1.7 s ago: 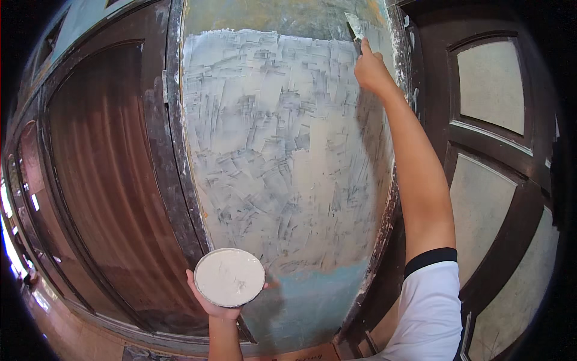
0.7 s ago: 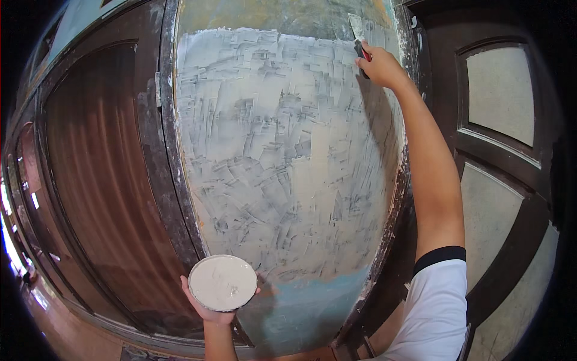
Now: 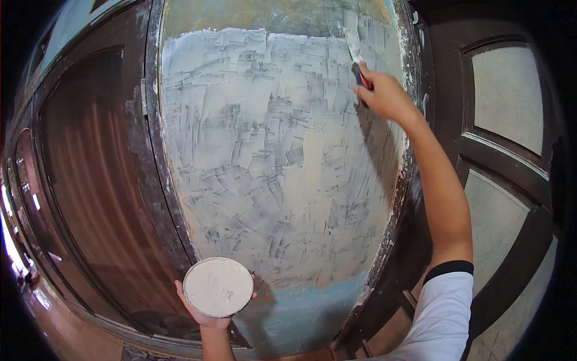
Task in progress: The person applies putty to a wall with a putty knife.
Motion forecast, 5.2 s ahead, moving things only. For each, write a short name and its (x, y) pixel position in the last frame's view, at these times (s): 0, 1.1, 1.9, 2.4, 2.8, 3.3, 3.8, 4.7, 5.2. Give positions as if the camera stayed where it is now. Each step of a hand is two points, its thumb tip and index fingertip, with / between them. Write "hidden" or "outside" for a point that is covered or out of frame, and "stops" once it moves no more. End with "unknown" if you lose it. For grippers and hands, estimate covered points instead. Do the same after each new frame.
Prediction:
putty knife with red and black handle: (357, 61) (363, 69) (360, 43) (365, 46) (369, 43) (378, 48) (377, 48) (373, 74) (366, 86)
left hand: (175, 282)/(212, 258) (175, 289)/(208, 263) (178, 291)/(212, 267) (179, 291)/(213, 265) (177, 291)/(212, 266) (180, 291)/(213, 265) (182, 291)/(216, 266) (176, 293)/(211, 268) (174, 295)/(208, 270)
right hand: (357, 85)/(361, 62) (363, 90)/(368, 68) (358, 68)/(365, 53) (364, 67)/(371, 49) (369, 67)/(375, 48) (374, 68)/(381, 53) (374, 71)/(380, 59) (373, 97)/(378, 81) (370, 107)/(374, 90)

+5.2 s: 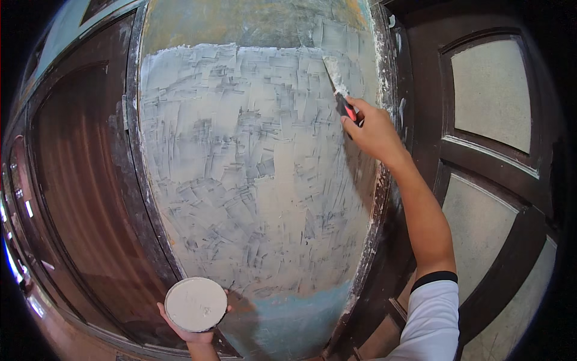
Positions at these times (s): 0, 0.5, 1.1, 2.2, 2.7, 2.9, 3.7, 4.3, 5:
putty knife with red and black handle: (341, 93) (335, 108) (278, 298) (236, 332) (247, 327) (254, 321) (259, 328) (268, 326) (271, 321)
round tub of white putty: (196, 305) (193, 312) (203, 319) (192, 326) (197, 326) (202, 326) (206, 326) stops
left hand: (157, 302)/(189, 279) (154, 310)/(186, 287) (160, 307)/(202, 287) (153, 318)/(183, 301) (159, 318)/(190, 302) (162, 317)/(194, 301) (164, 315)/(197, 298) (167, 317)/(201, 301) (167, 316)/(201, 301)
right hand: (345, 114)/(350, 97) (343, 133)/(346, 115) (292, 307)/(290, 297) (258, 333)/(250, 324) (266, 331)/(260, 323) (272, 318)/(269, 319) (280, 333)/(272, 324) (287, 318)/(281, 321) (291, 322)/(286, 314)

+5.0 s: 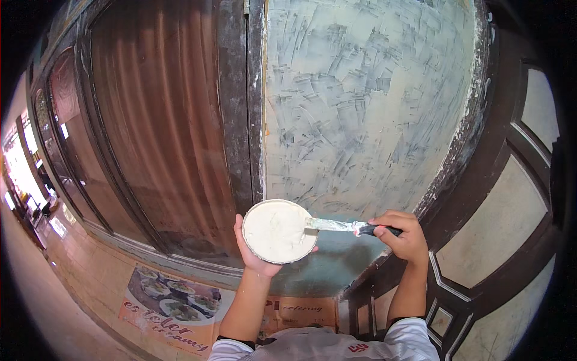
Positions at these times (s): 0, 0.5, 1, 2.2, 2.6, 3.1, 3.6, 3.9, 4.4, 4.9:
putty knife with red and black handle: (354, 227) (350, 229) (357, 224) (351, 196) (390, 164) (483, 69) (431, 5) (426, 0) (435, 2) (435, 3)
round tub of white putty: (279, 232) (281, 229) (278, 221) (290, 216) (294, 214) (311, 196) (315, 183) (309, 182) (301, 181) (288, 180)
left hand: (237, 214)/(281, 200) (238, 212)/(282, 197) (231, 204)/(277, 187) (243, 193)/(299, 181) (247, 193)/(303, 181) (266, 173)/(317, 161) (270, 164)/(317, 149) (263, 166)/(310, 148) (254, 166)/(300, 149) (243, 166)/(290, 149)
right hand: (374, 231)/(370, 223) (371, 223)/(360, 227) (378, 231)/(376, 218) (379, 193)/(364, 202) (413, 178)/(392, 185) (474, 88)/(484, 73) (426, 25)/(433, 8) (427, 21)/(426, 14) (431, 22)/(433, 13) (432, 27)/(434, 9)

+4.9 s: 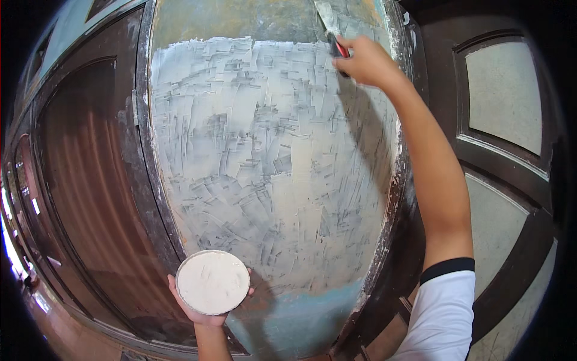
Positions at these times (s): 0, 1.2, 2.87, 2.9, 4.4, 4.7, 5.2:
putty knife with red and black handle: (333, 35) (339, 40) (340, 79) (342, 78) (329, 84) (345, 57) (339, 59)
round tub of white putty: (212, 282) (199, 294) (193, 304) (192, 304) hidden (195, 303) (191, 304)
left hand: (167, 277)/(209, 252) (155, 289)/(194, 266) (151, 301)/(186, 276) (150, 301)/(185, 276) unknown
right hand: (334, 67)/(335, 42) (339, 70)/(342, 50) (344, 104)/(344, 76) (344, 101)/(345, 71) (335, 111)/(335, 84) (347, 91)/(349, 69) (341, 91)/(343, 68)

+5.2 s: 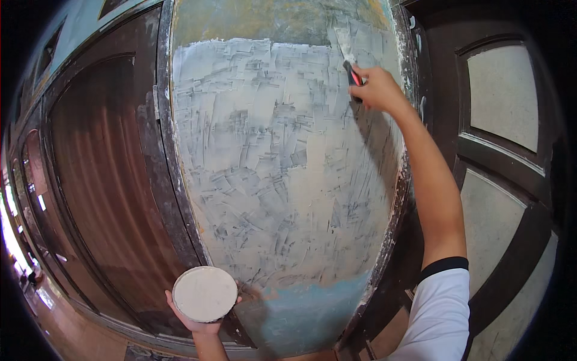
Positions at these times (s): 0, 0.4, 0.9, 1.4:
putty knife with red and black handle: (349, 61) (361, 52) (357, 52) (340, 191)
round tub of white putty: (205, 294) (203, 294) (206, 293) (219, 296)
left hand: (162, 294)/(195, 269) (162, 293)/(195, 268) (165, 292)/(198, 267) (176, 291)/(213, 270)
right hand: (351, 92)/(353, 69) (362, 79)/(364, 58) (360, 84)/(360, 64) (372, 201)/(353, 193)

